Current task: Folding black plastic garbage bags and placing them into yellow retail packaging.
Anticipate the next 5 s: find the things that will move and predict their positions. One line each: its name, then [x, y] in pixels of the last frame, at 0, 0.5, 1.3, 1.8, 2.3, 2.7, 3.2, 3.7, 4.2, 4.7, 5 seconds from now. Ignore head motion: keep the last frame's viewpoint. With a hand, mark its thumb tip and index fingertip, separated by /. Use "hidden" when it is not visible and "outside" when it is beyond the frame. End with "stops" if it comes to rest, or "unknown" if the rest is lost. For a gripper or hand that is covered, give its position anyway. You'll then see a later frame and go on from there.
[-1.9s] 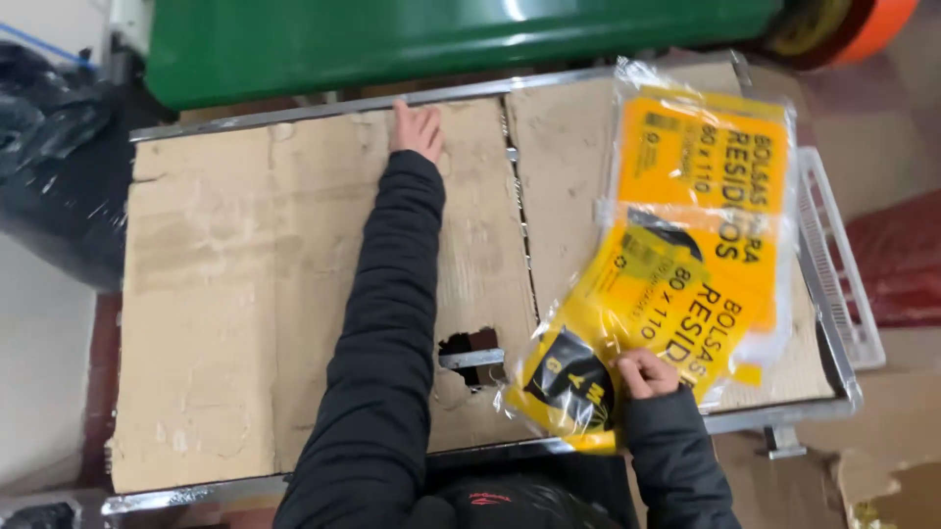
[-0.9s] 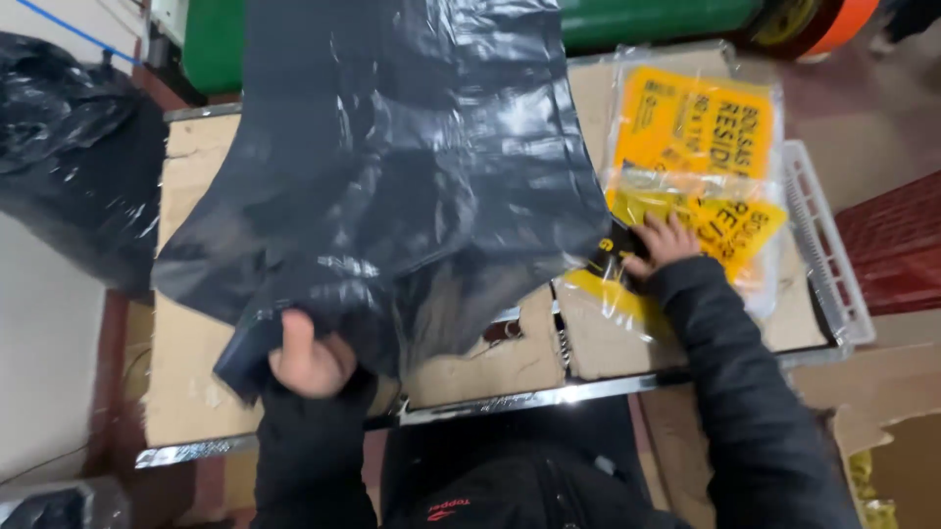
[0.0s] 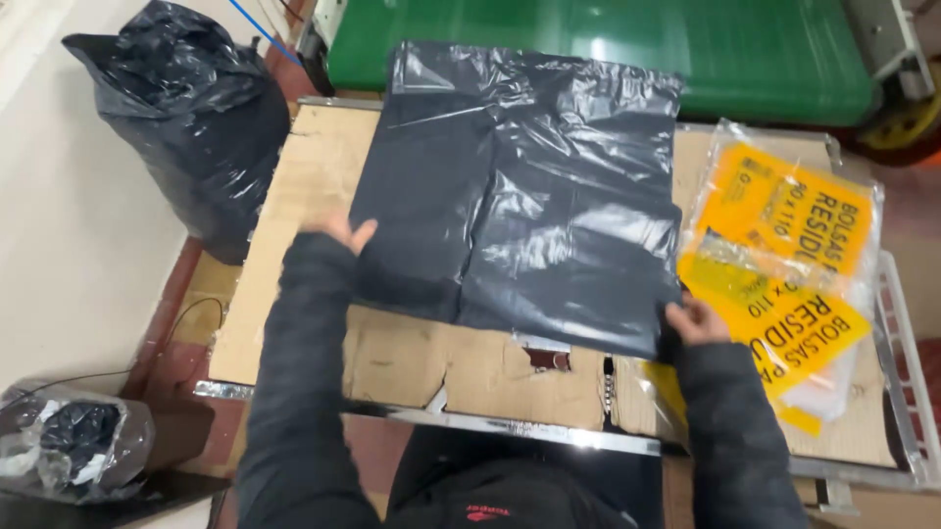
black garbage bag bundle: [522, 198] [503, 259] [517, 274] [526, 293] [530, 289] [494, 276] [494, 298] [506, 317] [555, 323] [570, 339] [596, 366]
left hand: [379, 220]/[354, 199] [314, 358]/[301, 365] [513, 209]/[510, 186] [382, 184]/[376, 174] [391, 158]/[394, 151] [351, 299]/[355, 285] [505, 298]/[500, 264] [387, 387]/[388, 344] [451, 326]/[458, 353] [519, 292]/[498, 281] [572, 322]/[565, 305]
right hand: [671, 303]/[678, 295] [691, 402]/[702, 372] [644, 142]/[658, 144] [693, 253]/[676, 242] [654, 184]/[653, 174] [685, 340]/[681, 335] [522, 300]/[533, 263] [481, 385]/[493, 334] [541, 396]/[527, 389] [569, 444]/[568, 427] [638, 374]/[692, 328]

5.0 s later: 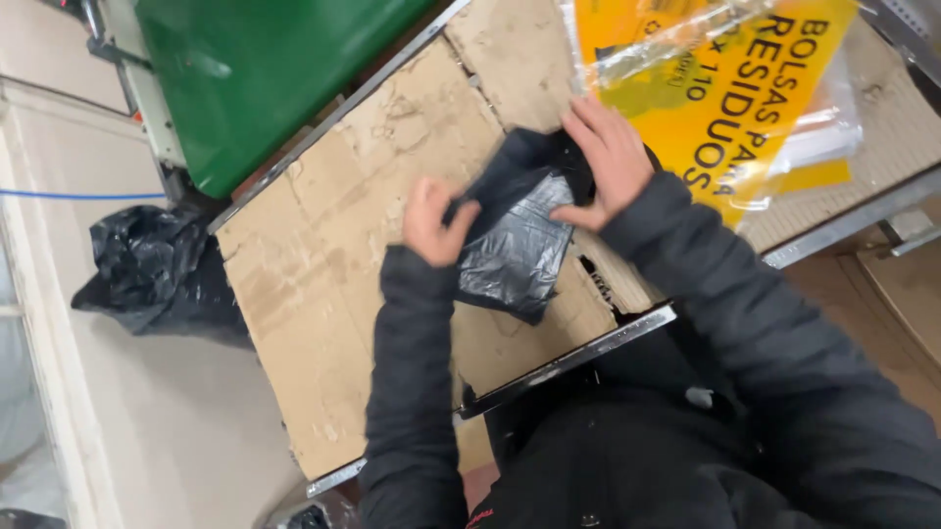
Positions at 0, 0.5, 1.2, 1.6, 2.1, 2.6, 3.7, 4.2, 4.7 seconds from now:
black garbage bag bundle: [518, 228] [600, 321] [657, 271] [584, 295] [535, 242] [457, 324] hidden hidden hidden
yellow printed packaging sleeve: [713, 103] [709, 111] [303, 216] [350, 224] [332, 252] [315, 247] [464, 255] [787, 176] outside
left hand: [473, 204]/[459, 192] [597, 200]/[615, 179] [386, 272]/[383, 271] [435, 269]/[432, 267] [409, 305]/[397, 292] [366, 341]/[358, 334] [531, 384]/[536, 371] [527, 354]/[527, 340] [524, 329]/[525, 317]
right hand: [561, 206]/[572, 127] [659, 337]/[642, 316] [720, 298]/[712, 270] [652, 296]/[636, 272] [582, 241]/[569, 219] [491, 247]/[490, 249] [532, 285]/[507, 288] [824, 231]/[811, 210] [793, 92]/[771, 101]

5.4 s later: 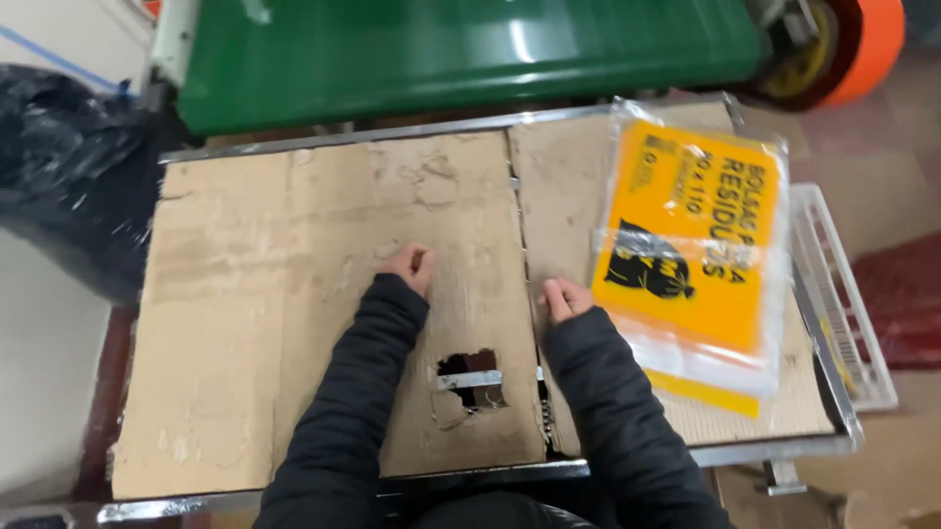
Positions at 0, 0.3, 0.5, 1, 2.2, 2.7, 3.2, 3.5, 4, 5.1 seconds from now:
black garbage bag bundle: hidden hidden hidden hidden [408, 127] [347, 393] [438, 271] [446, 249] [434, 314] [456, 300]
left hand: [429, 256]/[422, 256] [427, 252]/[422, 264] [421, 233]/[425, 254] [409, 138]/[420, 151] [332, 207]/[343, 197] [143, 460]/[124, 426] [277, 290]/[248, 267] [275, 368]/[259, 377] [299, 418]/[275, 403] [368, 204]/[360, 188]
right hand: [545, 285]/[541, 302] [557, 276]/[556, 304] [562, 273]/[559, 303] [554, 270]/[557, 296] [554, 272]/[553, 275] [589, 426]/[589, 416] [628, 300]/[631, 292] [621, 360]/[629, 338] [605, 422]/[606, 384] [549, 151]/[560, 144]

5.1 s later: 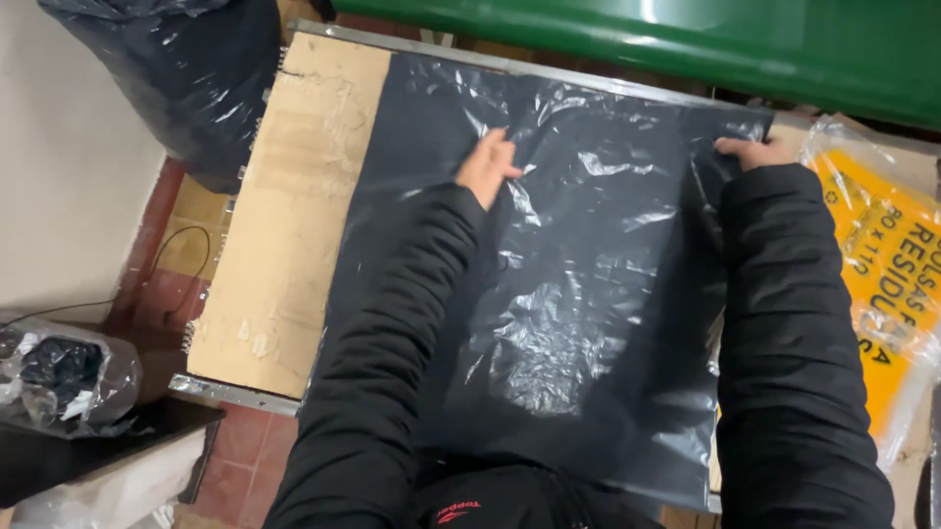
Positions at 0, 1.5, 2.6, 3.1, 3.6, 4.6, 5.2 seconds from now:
black garbage bag bundle: [551, 279] [505, 298] [542, 364] [620, 375] [608, 417] [578, 428] [786, 471]
yellow printed packaging sleeve: [882, 279] [882, 279] [882, 279] [882, 279] [882, 279] [871, 366] [611, 308]
left hand: [500, 149]/[494, 125] [399, 342]/[401, 311] [474, 364]/[477, 369] [581, 317]/[558, 298] [774, 430]/[781, 421] [838, 392]/[831, 383] [495, 346]/[503, 338]
right hand: [722, 151]/[736, 146] [617, 395]/[622, 373] [524, 439]/[514, 416] [614, 501]/[605, 475] [688, 426]/[701, 369] [632, 427]/[638, 405] outside/[820, 517]

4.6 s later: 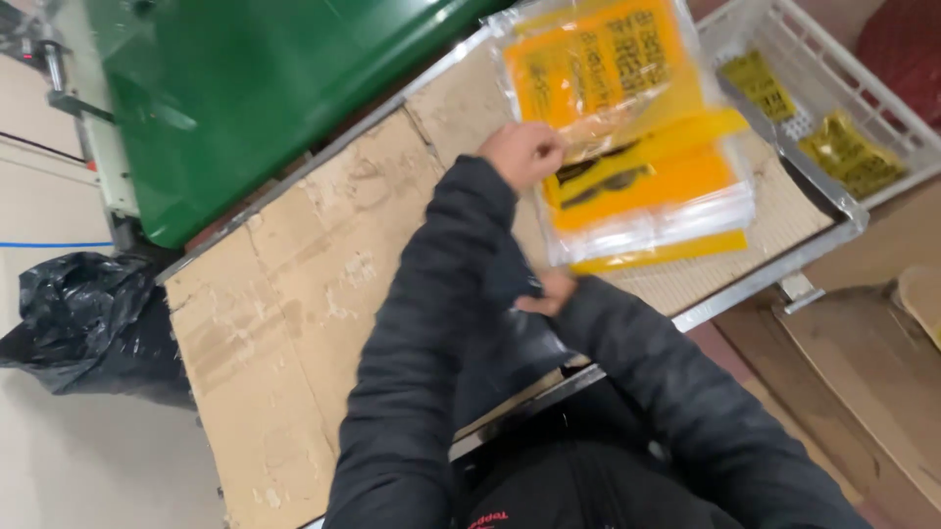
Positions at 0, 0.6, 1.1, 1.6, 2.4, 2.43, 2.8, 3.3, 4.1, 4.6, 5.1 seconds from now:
black garbage bag bundle: [507, 338] [593, 236] [559, 327] [530, 312] [453, 366] [453, 366] [453, 366] [428, 294] hidden hidden hidden
yellow printed packaging sleeve: [625, 96] [419, 249] [352, 231] [350, 229] [346, 251] [347, 254] [348, 285] [371, 271] [545, 303] outside outside
left hand: [557, 153]/[555, 150] [356, 348]/[353, 339] [385, 310]/[376, 303] [394, 319]/[387, 309] [368, 372]/[351, 351] [369, 373]/[351, 352] [387, 409]/[375, 382] [420, 425]/[415, 403] [501, 442]/[493, 423] [475, 295]/[466, 273] [397, 141]/[391, 135]
right hand: [524, 303]/[518, 285] [645, 280]/[650, 240] [634, 343]/[628, 296] [585, 329]/[579, 298] [477, 249]/[483, 249] [476, 250]/[483, 250] [484, 281]/[493, 276] [529, 295]/[533, 296] [622, 340]/[610, 322] outside [616, 259]/[582, 273]

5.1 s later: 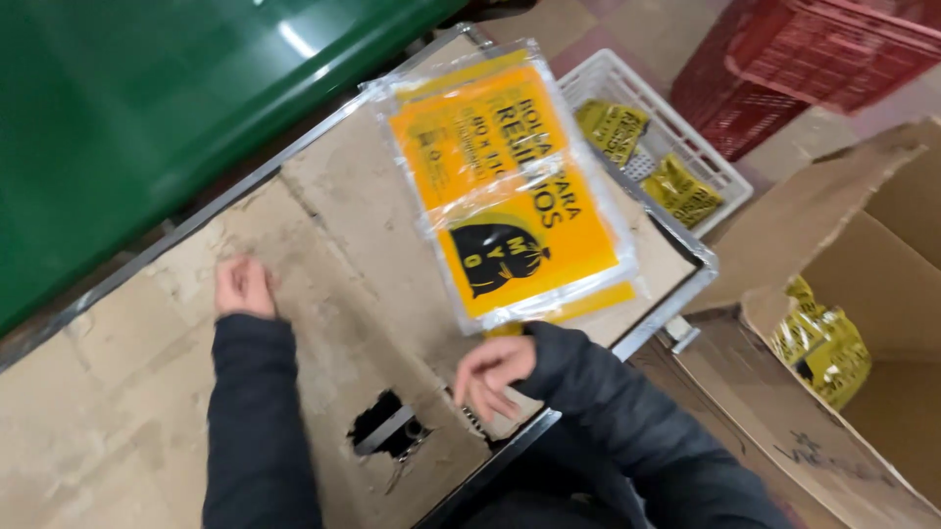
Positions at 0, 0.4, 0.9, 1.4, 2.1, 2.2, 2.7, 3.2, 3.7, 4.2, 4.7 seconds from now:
black garbage bag bundle: hidden hidden [88, 201] [24, 453] [210, 341] [224, 350] [263, 405] [266, 404] [324, 390] [317, 427] [247, 412]
left hand: [262, 263]/[255, 258] [178, 235]/[180, 237] [78, 288]/[118, 247] outside outside outside outside [266, 412]/[211, 382] [170, 376]/[176, 367] [41, 463]/[56, 446] outside
right hand: [491, 368]/[464, 383] [412, 360]/[394, 384] [403, 342]/[391, 365] [401, 332]/[400, 294] [423, 242]/[415, 232] [448, 269]/[442, 256] [512, 355]/[502, 323] [325, 342]/[302, 310] [324, 187]/[338, 175] [409, 263]/[383, 263] [364, 214]/[359, 215]

